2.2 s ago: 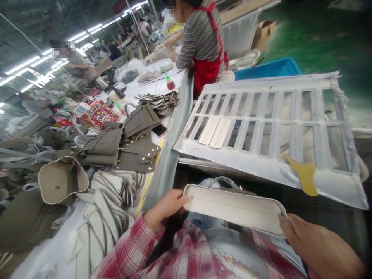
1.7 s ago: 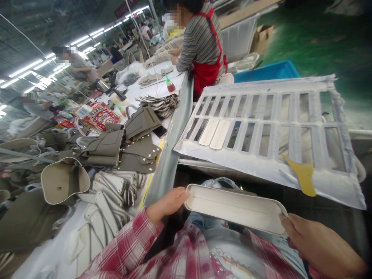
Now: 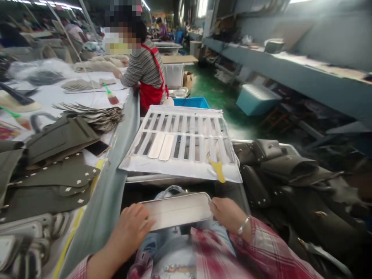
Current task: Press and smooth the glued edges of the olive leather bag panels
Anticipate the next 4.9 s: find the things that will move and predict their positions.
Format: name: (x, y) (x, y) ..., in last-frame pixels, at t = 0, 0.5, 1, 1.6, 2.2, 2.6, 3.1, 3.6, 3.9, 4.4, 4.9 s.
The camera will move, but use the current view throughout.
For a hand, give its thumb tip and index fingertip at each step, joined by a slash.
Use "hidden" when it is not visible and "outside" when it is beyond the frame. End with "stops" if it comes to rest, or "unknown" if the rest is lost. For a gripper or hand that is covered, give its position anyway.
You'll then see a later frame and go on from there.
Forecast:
olive leather bag with cream base: (176, 211) (168, 211) (168, 210) (169, 210) (168, 209) (174, 210) (172, 212) (183, 215) (185, 218) (190, 216) (176, 213)
left hand: (151, 219)/(147, 223) (198, 235)/(202, 209) (200, 238)/(203, 210) (201, 239)/(202, 209) (192, 261)/(196, 206) (133, 214)/(131, 216) (145, 207)/(147, 199) unknown
right hand: (209, 201)/(213, 213) (206, 200)/(211, 209) (204, 203)/(212, 210) (208, 200)/(211, 207) (201, 205)/(209, 207) (198, 204)/(209, 208) (203, 201)/(210, 203) (201, 194)/(201, 199) (202, 197)/(203, 202) (196, 199)/(200, 199) (187, 199)/(181, 199)

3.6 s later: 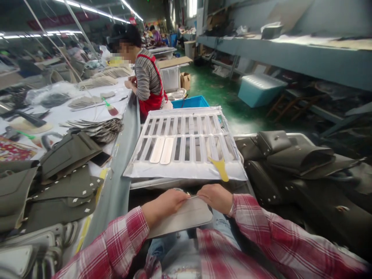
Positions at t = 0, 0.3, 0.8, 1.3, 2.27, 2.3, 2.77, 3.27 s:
olive leather bag with cream base: (181, 218) (182, 221) (189, 219) (174, 217) (167, 218) (167, 218) (164, 216) (169, 215)
right hand: (198, 196)/(200, 201) (199, 199)/(201, 204) (194, 201)/(199, 200) (184, 201)/(179, 202) (164, 201)/(163, 206) (164, 201)/(162, 206) (145, 205)/(144, 212) (158, 202)/(157, 206)

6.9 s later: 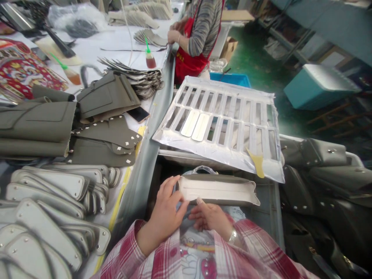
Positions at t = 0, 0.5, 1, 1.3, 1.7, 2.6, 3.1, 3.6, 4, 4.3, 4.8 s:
olive leather bag with cream base: (217, 190) (222, 188) (227, 198) (233, 199) (223, 201) (235, 201) (229, 198) (221, 202) (222, 204) (228, 202) (230, 202)
yellow plastic scraper: (257, 162) (257, 162) (257, 162) (257, 162) (257, 162) (276, 150) (258, 203) (256, 201) (256, 206) (251, 211) (284, 205)
left hand: (185, 199)/(184, 202) (184, 194)/(185, 189) (199, 207)/(196, 177) (199, 206)/(200, 183) (201, 209)/(206, 186) (259, 204)/(259, 186) (264, 197)/(266, 194) (248, 173)/(246, 194) (255, 183)/(250, 195) (261, 186)/(258, 198) (265, 193)/(257, 195)
right hand: (194, 197)/(190, 212) (196, 191)/(189, 209) (225, 207)/(220, 223) (302, 238)/(275, 236) (293, 182)/(294, 182) (282, 154)/(277, 156) (275, 196)/(284, 204) (258, 176)/(261, 185) (259, 179)/(261, 189) (260, 185)/(260, 194) (308, 197)/(299, 212)

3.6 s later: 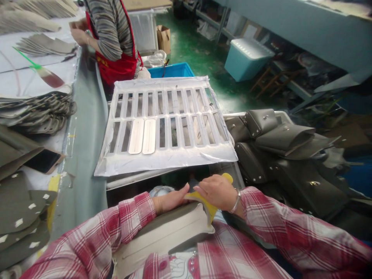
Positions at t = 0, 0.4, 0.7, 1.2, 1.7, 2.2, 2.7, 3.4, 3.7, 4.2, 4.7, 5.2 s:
olive leather bag with cream base: (164, 238) (163, 243) (164, 243) (167, 241) (163, 236) (163, 235) (160, 231) (160, 234) (152, 236) (148, 240) (153, 239) (154, 239)
yellow plastic scraper: (209, 204) (210, 210) (207, 219) (232, 200) (218, 224) (217, 224) (213, 221) (211, 220) (205, 218) (233, 203) (227, 190) (222, 178)
left hand: (188, 185)/(196, 205) (194, 196)/(198, 207) (197, 202)/(203, 210) (200, 210)/(201, 208) (212, 272)/(206, 206) (216, 248)/(204, 196) (215, 239)/(198, 191) (212, 244)/(197, 190) (205, 244)/(197, 191) (204, 246)/(194, 204) (205, 237)/(195, 207) (206, 238)/(195, 207)
right hand: (195, 187)/(204, 192) (196, 191)/(204, 197) (199, 196)/(204, 204) (235, 200)/(236, 213) (225, 235)/(224, 229) (218, 224)/(219, 221) (212, 218)/(214, 216) (212, 220)/(214, 218) (208, 222)/(211, 222) (242, 225)/(233, 212) unknown

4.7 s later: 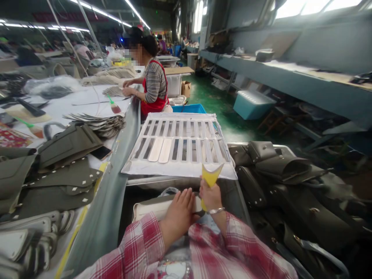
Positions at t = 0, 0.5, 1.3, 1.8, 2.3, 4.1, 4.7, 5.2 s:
yellow plastic scraper: (220, 186) (216, 178) (203, 169) (194, 176) (161, 190) (146, 200) (167, 195) (146, 262)
left hand: (199, 216)/(194, 194) (199, 216)/(194, 193) (198, 217)/(193, 193) (191, 222)/(187, 197) (129, 208)/(141, 199) (130, 208)/(137, 202) (126, 204)/(140, 200) (131, 211)/(138, 204)

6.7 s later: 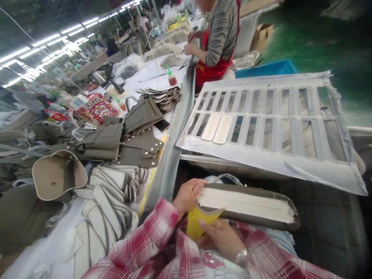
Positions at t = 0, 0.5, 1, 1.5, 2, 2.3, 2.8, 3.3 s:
olive leather bag with cream base: (245, 205) (249, 202) (254, 207) (237, 214) (234, 210) (231, 207) (227, 205) (223, 202)
yellow plastic scraper: (199, 221) (202, 220) (205, 218) (243, 240) (219, 234) (216, 221) (210, 215) (206, 210)
left hand: (202, 183)/(208, 183) (207, 185)/(209, 186) (218, 184)/(210, 185) (189, 208)/(192, 186) (195, 213)/(191, 184) (195, 215)/(190, 184) (195, 214)/(190, 183) (194, 210)/(189, 182)

